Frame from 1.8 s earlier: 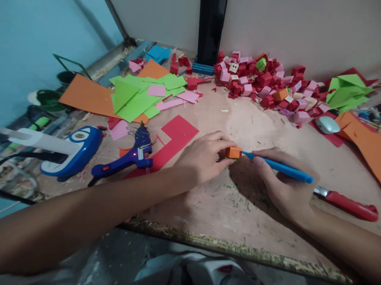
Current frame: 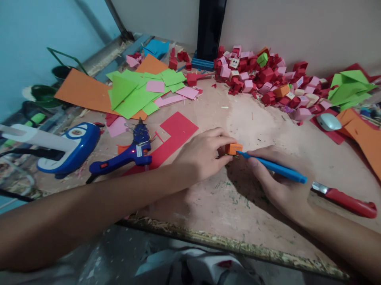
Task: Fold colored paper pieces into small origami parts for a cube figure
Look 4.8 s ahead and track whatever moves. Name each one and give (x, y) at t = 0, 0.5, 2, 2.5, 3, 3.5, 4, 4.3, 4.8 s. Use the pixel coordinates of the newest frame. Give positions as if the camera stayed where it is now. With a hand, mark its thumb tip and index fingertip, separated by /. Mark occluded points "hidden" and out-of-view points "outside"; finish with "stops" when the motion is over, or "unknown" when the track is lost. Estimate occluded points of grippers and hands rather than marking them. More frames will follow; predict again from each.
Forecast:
blue marker pen: (273, 166) (275, 165) (290, 155) (291, 160) (284, 158) (284, 163) (310, 162) (298, 165) (278, 155)
orange and green paper cube figure: (234, 149) (234, 149) (247, 179) stops
clear pen cap: hidden hidden (224, 136) (242, 143) (241, 146) (250, 154) (261, 160) (264, 171) hidden
left hand: (230, 155)/(239, 146) (230, 156)/(239, 145) (225, 141)/(225, 137) (247, 145)/(236, 137) (250, 150)/(239, 139) (255, 159)/(246, 148) (268, 168)/(253, 154) (253, 158)/(232, 167) (254, 153)/(244, 154)
right hand: (251, 161)/(247, 160) (252, 159)/(249, 157) (274, 151)/(272, 151) (280, 160)/(273, 154) (276, 159)/(267, 152) (273, 165)/(263, 153) (304, 157)/(291, 159) (307, 146)/(297, 167) (257, 154)/(265, 161)

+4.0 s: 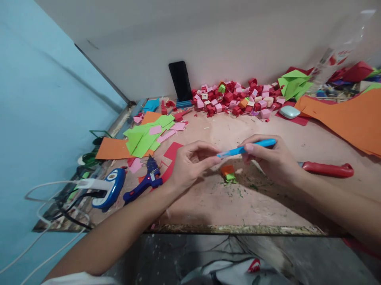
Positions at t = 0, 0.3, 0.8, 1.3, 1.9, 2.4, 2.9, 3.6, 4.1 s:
blue marker pen: (248, 148) (249, 151) (248, 150) (244, 170) stops
orange and green paper cube figure: (228, 173) (228, 173) (228, 173) (228, 173) (226, 173) (258, 88) (274, 84) stops
clear pen cap: (223, 156) (231, 163) hidden hidden hidden (259, 181) stops
left hand: (225, 159)/(218, 154) (216, 156)/(209, 167) (220, 153)/(217, 156) (222, 158)/(214, 158) (219, 154)/(213, 156) (212, 149)/(205, 159) (223, 159)/(219, 160) (225, 160)/(224, 165) (217, 156)/(239, 158)
right hand: (242, 146)/(241, 150) (243, 139)/(251, 153) (232, 154)/(242, 157) (229, 177)/(223, 167) (229, 180)/(218, 174) (265, 119)/(270, 101) (239, 144)/(236, 148) (234, 157)/(229, 154) (240, 161)/(231, 155)

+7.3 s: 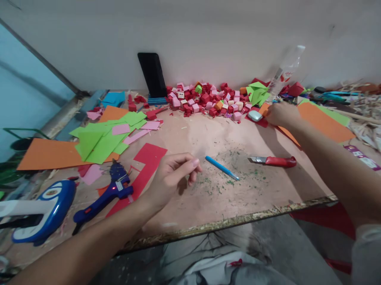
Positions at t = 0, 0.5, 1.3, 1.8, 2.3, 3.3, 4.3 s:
blue marker pen: (221, 168) (221, 168) (221, 168) (230, 143) (232, 128) stops
small orange paper square: (267, 109) (267, 111) (202, 146) (186, 134) (216, 136) (215, 157) (215, 160)
left hand: (200, 160)/(200, 173) (200, 161)/(200, 174) (192, 148)/(189, 147) (178, 141)/(176, 142) (213, 155)/(207, 147) (206, 159)/(206, 169) (208, 157)/(209, 166)

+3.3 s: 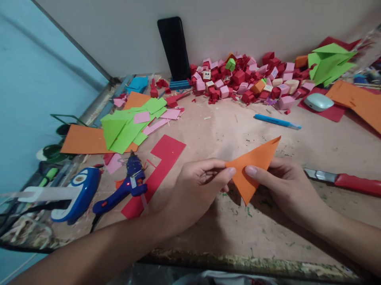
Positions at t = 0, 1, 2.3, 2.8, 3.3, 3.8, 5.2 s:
small orange paper square: (250, 168) (250, 174) (246, 190) (246, 193) (241, 181) (239, 177) (227, 157)
left hand: (235, 170)/(234, 184) (239, 169)/(239, 180) (241, 179)/(226, 198) (241, 180)/(227, 197) (234, 169)/(225, 190) (229, 165)/(223, 184) (217, 145)/(211, 165)
right hand: (247, 169)/(237, 173) (239, 183)/(235, 180) (252, 164)/(261, 185) (257, 154)/(253, 165) (250, 169)/(249, 190) (242, 175)/(252, 195) (235, 181)/(232, 191)

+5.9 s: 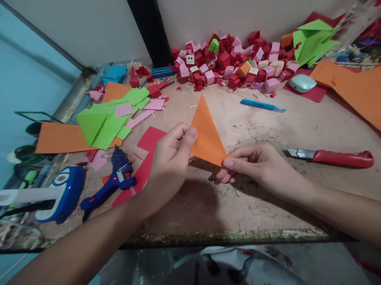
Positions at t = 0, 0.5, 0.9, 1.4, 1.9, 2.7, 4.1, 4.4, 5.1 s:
small orange paper square: (206, 137) (203, 135) (204, 133) (208, 139) (215, 146) (209, 165) (186, 141) (222, 147) (221, 146)
left hand: (197, 130)/(192, 149) (194, 126)/(191, 145) (193, 125)/(189, 145) (198, 130)/(194, 148) (208, 138)/(204, 154) (225, 160)/(215, 168) (162, 113)/(166, 123) (227, 172)/(224, 165) (222, 149)/(215, 154)
right hand: (218, 162)/(217, 173) (218, 161)/(220, 171) (218, 163)/(222, 169) (218, 163)/(220, 172) (222, 161)/(227, 176) (219, 176)/(226, 192) (220, 168)/(226, 185) (230, 150)/(233, 168) (228, 145)/(227, 142)

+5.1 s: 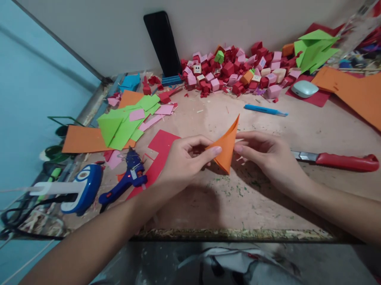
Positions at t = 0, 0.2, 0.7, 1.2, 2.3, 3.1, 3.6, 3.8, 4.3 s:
small orange paper square: (226, 147) (224, 149) (228, 147) (227, 150) (225, 145) (216, 160) (224, 163) (233, 150) (231, 146)
left hand: (226, 150)/(220, 155) (231, 153)/(219, 156) (226, 151)/(212, 159) (222, 150)/(214, 147) (215, 144)/(213, 137) (203, 143)/(205, 146) (214, 145)/(217, 124) (223, 146)/(221, 139) (227, 154)/(225, 160)
right hand: (232, 147)/(231, 144) (230, 154)/(227, 142) (231, 160)/(230, 153) (230, 157)/(233, 158) (235, 150)/(226, 143) (234, 161)/(221, 152) (226, 166)/(227, 170) (233, 150)/(231, 153) (229, 156)/(221, 154)

